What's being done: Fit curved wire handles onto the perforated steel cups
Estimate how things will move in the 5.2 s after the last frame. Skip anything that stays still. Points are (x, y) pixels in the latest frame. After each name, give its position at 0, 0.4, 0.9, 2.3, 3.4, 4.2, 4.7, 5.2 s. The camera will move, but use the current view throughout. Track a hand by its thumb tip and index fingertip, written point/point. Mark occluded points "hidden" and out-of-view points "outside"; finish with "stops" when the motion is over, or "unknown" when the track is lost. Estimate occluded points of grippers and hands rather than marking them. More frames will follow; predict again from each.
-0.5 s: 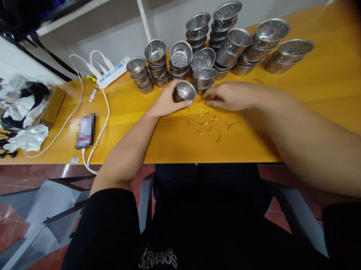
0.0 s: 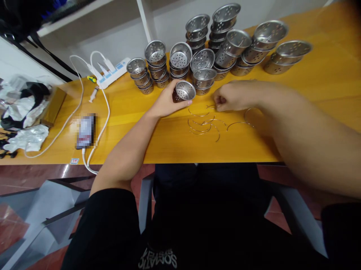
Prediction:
perforated steel cup: (184, 92) (183, 92) (181, 89) (186, 89) (191, 95) (189, 92) stops
curved wire handle: (212, 106) (212, 109) (214, 93) (196, 81) (194, 91) (190, 94) hidden hidden
left hand: (190, 105)/(186, 84) (191, 104)/(185, 83) (187, 102)/(182, 78) (198, 101)/(189, 74) (200, 105)/(196, 88) (198, 102)/(193, 83) (199, 97)/(189, 77) (201, 97)/(191, 76)
right hand: (216, 109)/(217, 108) (213, 111)/(218, 111) (217, 101)/(218, 97) (193, 80)/(194, 83) (190, 89)/(193, 92) (193, 100)/(197, 93) (197, 89)/(194, 87) (192, 100)/(184, 97)

